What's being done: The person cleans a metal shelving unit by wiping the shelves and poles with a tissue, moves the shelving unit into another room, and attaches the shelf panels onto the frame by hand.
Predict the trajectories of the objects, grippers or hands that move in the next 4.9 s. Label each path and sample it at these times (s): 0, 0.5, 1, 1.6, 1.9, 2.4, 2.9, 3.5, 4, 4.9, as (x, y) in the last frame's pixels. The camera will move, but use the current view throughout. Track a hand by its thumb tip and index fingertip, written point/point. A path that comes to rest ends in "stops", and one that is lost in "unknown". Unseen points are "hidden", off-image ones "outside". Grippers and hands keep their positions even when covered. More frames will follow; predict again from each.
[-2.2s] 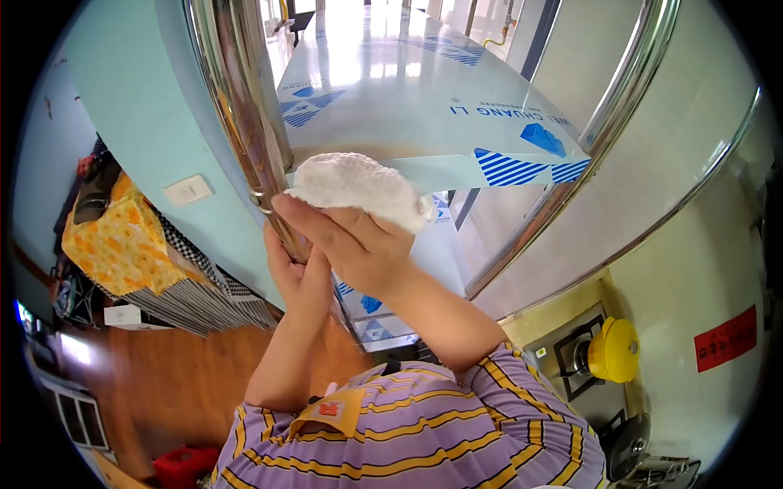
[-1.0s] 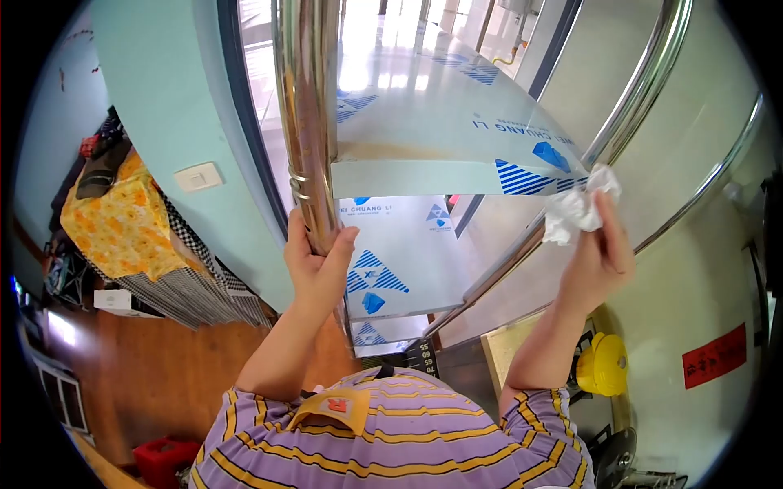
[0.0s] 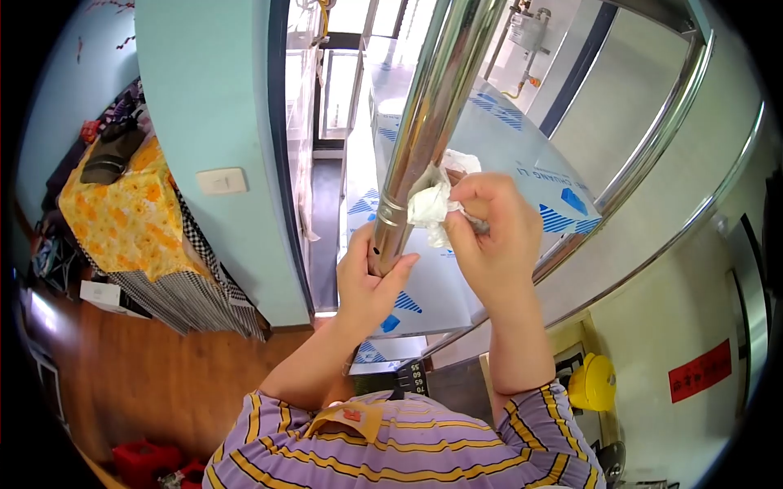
white tissue: (437, 198) (457, 194) (554, 200) (541, 190) (588, 202) (576, 272) (476, 309) (442, 345) (424, 363) (432, 288)
left hand: (414, 258)/(388, 223) (413, 257)/(387, 223) (404, 253)/(385, 229) (399, 253)/(380, 227) (397, 251)/(378, 226) (409, 320)/(373, 291) (459, 307)/(464, 293) (415, 336)/(428, 323) (427, 374)/(425, 348) (368, 335)/(354, 307)
right hand: (444, 209)/(456, 198) (468, 215)/(469, 209) (551, 219)/(561, 211) (531, 211)/(542, 205) (580, 216)/(592, 213) (596, 268)/(591, 247) (496, 302)/(482, 286) (458, 336)/(452, 318) (433, 362)/(437, 347) (438, 295)/(443, 281)

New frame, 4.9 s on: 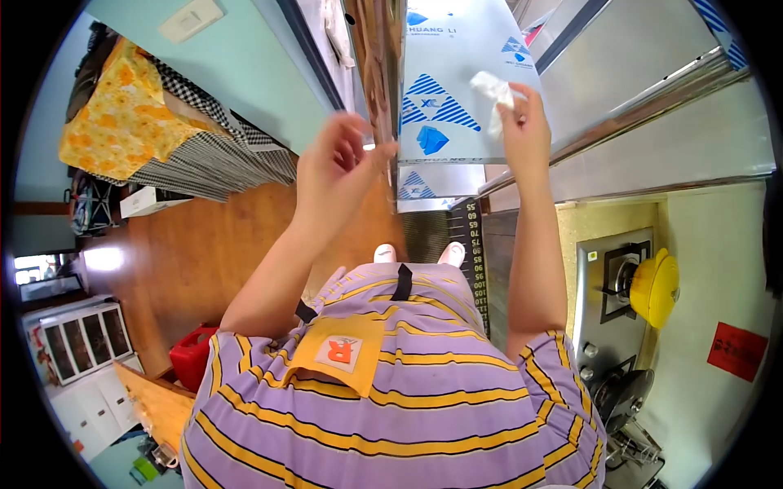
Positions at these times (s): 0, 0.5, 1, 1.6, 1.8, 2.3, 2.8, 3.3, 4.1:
white tissue: (493, 95) (451, 120) (408, 148) (442, 145) (542, 137) (433, 156) (385, 97) (374, 17) (652, 119)
left hand: (388, 158)/(370, 116) (376, 116)/(391, 101) (376, 112)/(387, 109) (376, 115)/(385, 100) (373, 117)/(384, 97) (371, 111)/(381, 103) (308, 100)/(340, 94) (282, 83)/(323, 45) (505, 125)/(515, 101)
right hand: (502, 106)/(510, 88) (409, 118)/(391, 116) (415, 175)/(404, 142) (449, 169)/(440, 152) (539, 170)/(535, 149) (447, 165)/(449, 146) (382, 103)/(438, 76) (366, 23)/outside (655, 121)/(673, 131)

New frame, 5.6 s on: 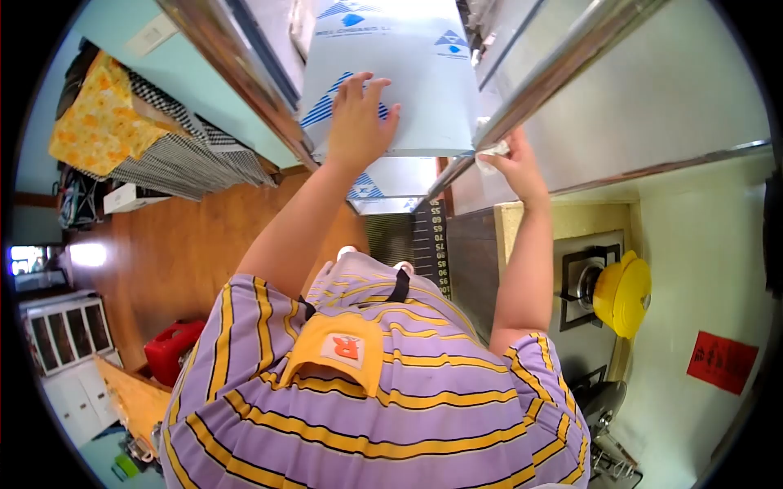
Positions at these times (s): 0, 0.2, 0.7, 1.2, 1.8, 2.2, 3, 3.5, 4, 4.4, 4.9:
white tissue: (492, 152) (488, 158) (394, 135) (298, 136) (424, 144) (410, 117) (400, 204) hidden hidden hidden (420, 189)
left hand: (394, 108)/(388, 82) (391, 106)/(386, 83) (353, 171)/(346, 164) (241, 152)/(232, 147) (251, 105)/(245, 93) (227, 102)/(253, 75) (318, 204)/(305, 176) (346, 194)/(344, 188) stops
right hand: (482, 155)/(495, 127) (480, 154)/(496, 137) (388, 141)/(404, 118) (297, 136)/(305, 123) (430, 137)/(431, 123) (410, 119)/(405, 111) (404, 210)/(407, 201) (415, 175)/(416, 169) (351, 168)/(352, 165) (358, 158)/(358, 155) (397, 187)/(398, 184)

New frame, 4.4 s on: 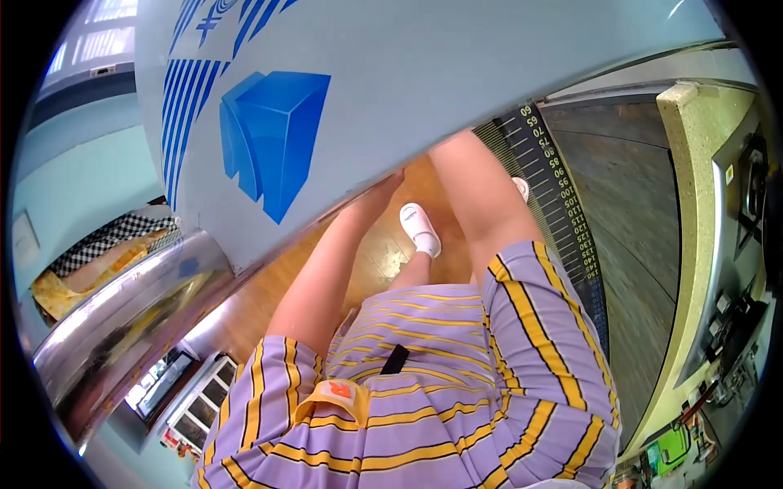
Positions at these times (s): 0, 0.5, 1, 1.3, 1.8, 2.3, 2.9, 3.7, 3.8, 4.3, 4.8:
white tissue: hidden (519, 94) hidden hidden hidden hidden hidden hidden (481, 179) (499, 190) (475, 140)
left hand: (398, 166)/(391, 161) (403, 164)/(394, 160) (402, 165)/(392, 161) (401, 164)/(393, 162) (397, 164)/(390, 163) (395, 163)/(389, 161) (402, 166)/(392, 162) (408, 164)/(394, 161) (403, 161)/(389, 156) (404, 187)/(378, 170) (408, 182)/(413, 183)
right hand: (391, 90)/(389, 85) (480, 107)/(480, 101) (436, 145)/(430, 133) (487, 70)/(495, 52) (453, 56)/(477, 39) (493, 128)/(509, 102) (432, 145)/(427, 136) (455, 195)/(455, 187) (477, 194)/(471, 189) (494, 200)/(492, 194) (478, 138)/(478, 134)

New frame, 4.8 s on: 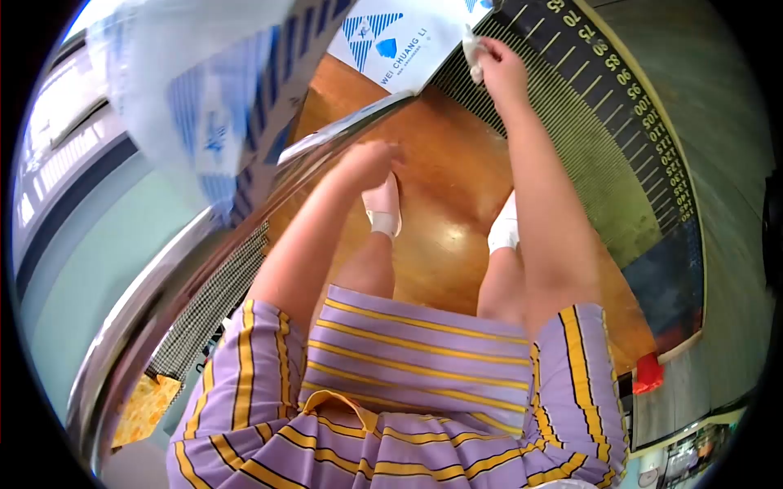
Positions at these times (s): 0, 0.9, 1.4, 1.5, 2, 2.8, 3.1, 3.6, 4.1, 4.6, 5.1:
white tissue: (473, 54) (392, 85) (433, 129) (442, 112) (365, 33) (503, 31) (477, 52) (435, 90) (573, 375) hidden outside
left hand: (386, 166)/(398, 163) (391, 88)/(399, 69) (371, 87)/(371, 77) (369, 84)/(370, 74) (361, 65)/(364, 54) (356, 70)/(360, 63) (363, 94)/(366, 86) (416, 155)/(415, 138) (598, 396)/(620, 370) unknown
right hand: (477, 49)/(475, 42) (406, 90)/(404, 88) (439, 143)/(432, 133) (446, 123)/(439, 114) (379, 43)/(377, 34) (500, 25)/(494, 34) outside (449, 93)/(449, 90) (575, 389)/(584, 365) outside outside

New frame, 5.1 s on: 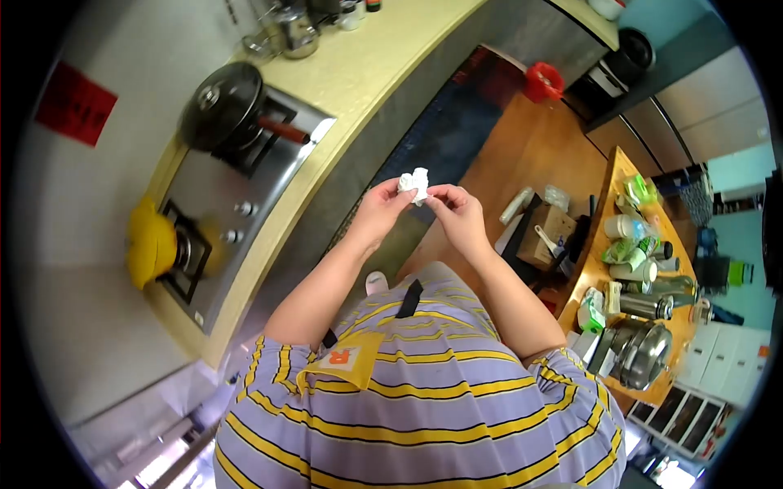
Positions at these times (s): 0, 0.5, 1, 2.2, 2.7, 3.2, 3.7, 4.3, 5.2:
white tissue: (415, 185) (531, 93) (576, 55) hidden hidden hidden hidden hidden hidden
metal shelving unit: (165, 458) (165, 458) (165, 458) (165, 458) (165, 458) (165, 458) (165, 458) outside hidden
left hand: (412, 190)/(417, 182) (530, 97)/(530, 95) (548, 47)/(545, 48) outside (470, 244)/(416, 217) (408, 448)/(398, 441) outside outside outside
right hand: (429, 200)/(428, 195) (535, 104)/(535, 103) (579, 60)/(580, 62) outside/(481, 11) (526, 183)/(514, 197) (295, 303)/(285, 311) (183, 422)/(173, 423) (153, 433)/(150, 429) (142, 458)/(143, 455)

